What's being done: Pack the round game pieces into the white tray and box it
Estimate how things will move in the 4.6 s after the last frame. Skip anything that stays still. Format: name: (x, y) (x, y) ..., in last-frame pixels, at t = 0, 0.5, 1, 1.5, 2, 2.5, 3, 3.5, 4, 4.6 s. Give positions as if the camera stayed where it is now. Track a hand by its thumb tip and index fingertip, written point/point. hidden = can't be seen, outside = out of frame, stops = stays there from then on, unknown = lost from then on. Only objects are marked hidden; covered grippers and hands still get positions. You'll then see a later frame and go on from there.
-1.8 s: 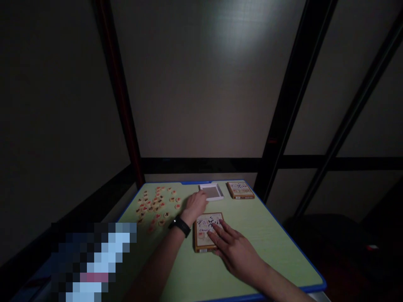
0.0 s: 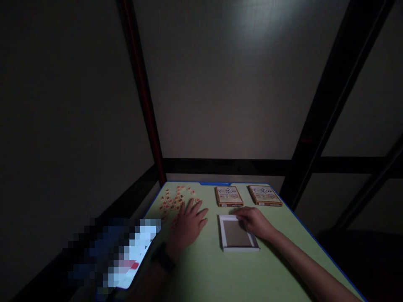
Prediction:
left hand: (205, 220)/(208, 210) (193, 210)/(188, 199) (189, 208)/(179, 201) (191, 201)/(183, 195) (198, 213)/(195, 202) (205, 216)/(207, 218) (210, 227)/(210, 231) stops
right hand: (238, 216)/(230, 217) (227, 205)/(221, 203) (174, 187)/(173, 187) (176, 189)/(175, 194) (165, 200)/(163, 203) (195, 190)/(191, 192) (202, 195)/(195, 197) (198, 201)/(195, 205) (193, 202)/(187, 201) (193, 201)/(186, 203)

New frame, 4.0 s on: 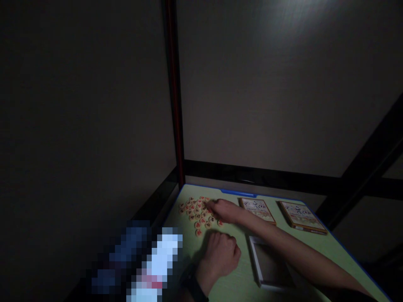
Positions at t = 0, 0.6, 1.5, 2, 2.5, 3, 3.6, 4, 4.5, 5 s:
round wooden game piece: hidden hidden hidden hidden hidden (255, 232) (257, 241) (252, 241) (252, 241) hidden
round wooden game piece: hidden hidden hidden hidden hidden hidden (248, 228) (248, 231) (248, 229) (256, 235)
left hand: (235, 246)/(233, 250) (235, 246)/(233, 250) (236, 247)/(233, 249) (236, 247)/(233, 250) (236, 247)/(235, 245) (245, 216)/(247, 228) (253, 226)/(245, 223) (255, 232)/(245, 228) (254, 233)/(244, 224) (262, 244)/(253, 225)
right hand: (216, 213)/(209, 210) (216, 212)/(208, 213) (215, 210)/(206, 211) (181, 212)/(181, 211) (181, 216)/(179, 216) (253, 236)/(246, 229) (255, 245)/(252, 238) (255, 246)/(246, 238) (258, 242)/(251, 232) (256, 240)/(250, 231)

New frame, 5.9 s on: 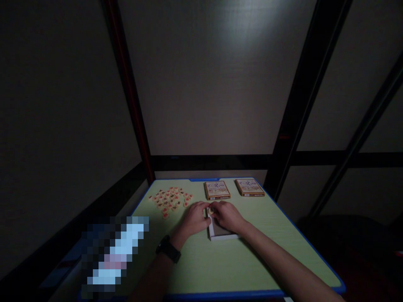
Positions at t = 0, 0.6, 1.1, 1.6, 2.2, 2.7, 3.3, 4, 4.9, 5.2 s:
left hand: (207, 218)/(212, 209) (208, 217)/(211, 212) (209, 219)/(212, 214) (204, 210)/(209, 202) (156, 206)/(162, 207) (160, 205)/(163, 206) (183, 218)/(184, 218) (179, 221)/(181, 215) (147, 200)/(151, 201) (160, 191)/(160, 192)
right hand: (215, 214)/(211, 210) (217, 218)/(209, 209) (218, 217)/(209, 209) (219, 212)/(212, 205) (218, 207)/(213, 202) (219, 207)/(213, 201) (216, 212)/(210, 205) (216, 217)/(206, 210) (218, 216)/(206, 207) (219, 214)/(208, 204)

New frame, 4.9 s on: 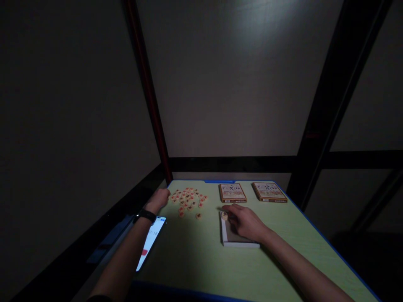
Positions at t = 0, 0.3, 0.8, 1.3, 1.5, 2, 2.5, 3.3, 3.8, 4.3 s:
round wooden game piece: hidden hidden hidden hidden hidden hidden (233, 206) (230, 217) (230, 217) hidden
round wooden game piece: hidden hidden hidden hidden hidden hidden (220, 199) (223, 204) (224, 205) (227, 208)
left hand: (165, 199)/(169, 200) (176, 191)/(177, 191) (195, 192)/(198, 190) (196, 191)/(199, 191) (196, 189)/(199, 189) (233, 203)/(231, 197) (222, 199)/(222, 196) (224, 205)/(225, 204) (223, 208)/(226, 202) (231, 214)/(230, 206)
right hand: (233, 220)/(221, 209) (234, 217)/(222, 206) (234, 218)/(222, 207) (235, 219)/(222, 207) (235, 218)/(223, 204) (232, 207)/(226, 199) (235, 210)/(229, 206) (233, 220)/(228, 215) (234, 216)/(227, 202) (233, 212)/(225, 207)

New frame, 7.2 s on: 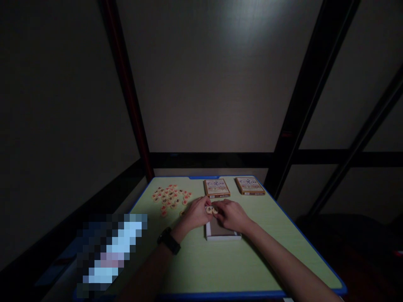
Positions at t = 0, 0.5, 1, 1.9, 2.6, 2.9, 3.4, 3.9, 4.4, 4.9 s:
round wooden game piece: hidden hidden hidden hidden hidden hidden (212, 194) (217, 198) stops
left hand: (208, 214)/(210, 208) (203, 202)/(205, 199) (153, 190)/(159, 186) (156, 194)/(163, 191) (160, 194)/(166, 193) (161, 194)/(166, 190) (211, 197)/(211, 192) (216, 205)/(210, 197) (213, 209)/(212, 200) (215, 208)/(212, 201)
right hand: (217, 215)/(211, 207) (218, 203)/(217, 205) (216, 205)/(217, 210) (216, 207)/(217, 212) (215, 208)/(217, 213) (216, 207)/(217, 212) (216, 204)/(213, 190) (219, 202)/(213, 192) (221, 201)/(214, 196) (219, 203)/(215, 198)

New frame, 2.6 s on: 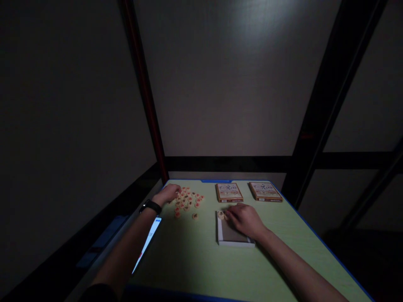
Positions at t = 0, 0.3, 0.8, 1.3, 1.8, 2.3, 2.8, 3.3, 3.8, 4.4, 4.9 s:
round wooden game piece: hidden hidden (224, 198) (229, 202) (232, 202) (231, 204) (230, 205) (229, 206) (224, 217) (222, 222) (223, 223)
left hand: (175, 196)/(180, 195) (176, 195)/(179, 192) (224, 202)/(223, 195) (229, 209)/(223, 201) (225, 214)/(224, 204) (227, 212)/(224, 205) (226, 209)/(224, 203) (228, 210)/(227, 204) (220, 198)/(218, 199) (222, 204)/(218, 207) (221, 205)/(218, 206)
right hand: (228, 212)/(230, 217) (228, 212)/(229, 217) (228, 208)/(225, 195) (232, 207)/(225, 196) (234, 206)/(227, 200) (232, 208)/(227, 202) (229, 209)/(226, 202) (229, 211)/(225, 201) (222, 217)/(221, 217) (226, 224)/(220, 226) (225, 224)/(221, 224)

